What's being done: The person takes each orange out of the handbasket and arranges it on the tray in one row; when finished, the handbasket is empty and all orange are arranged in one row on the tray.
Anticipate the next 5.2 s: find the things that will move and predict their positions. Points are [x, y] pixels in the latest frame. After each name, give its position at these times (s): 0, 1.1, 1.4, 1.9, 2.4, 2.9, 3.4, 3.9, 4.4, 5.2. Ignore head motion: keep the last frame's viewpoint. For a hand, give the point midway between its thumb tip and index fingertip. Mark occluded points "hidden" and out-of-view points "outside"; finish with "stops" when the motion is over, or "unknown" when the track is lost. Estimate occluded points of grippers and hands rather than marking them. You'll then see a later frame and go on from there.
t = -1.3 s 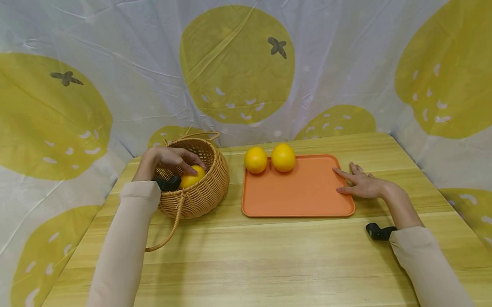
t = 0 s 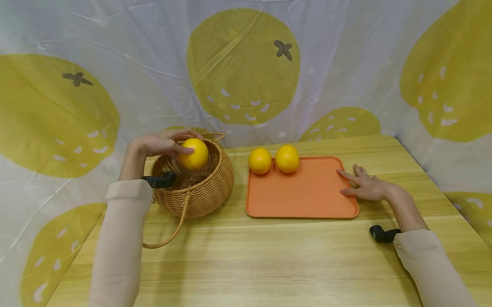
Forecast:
orange: [194, 153] [255, 136] [283, 142] [318, 158] [326, 166] [325, 169] [325, 164] [323, 159] stops
left hand: [193, 147] [251, 130] [280, 137] [315, 155] [323, 161] [321, 165] [322, 160] [319, 153] stops

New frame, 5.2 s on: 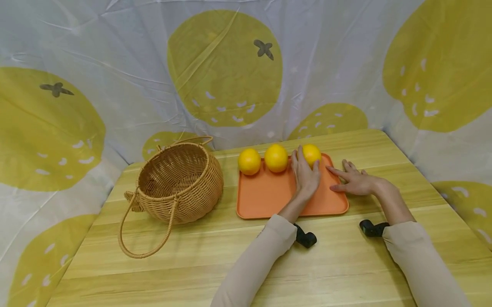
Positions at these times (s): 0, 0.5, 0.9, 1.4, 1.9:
left hand: [305, 151] [305, 151] [304, 150] [305, 155] [294, 164]

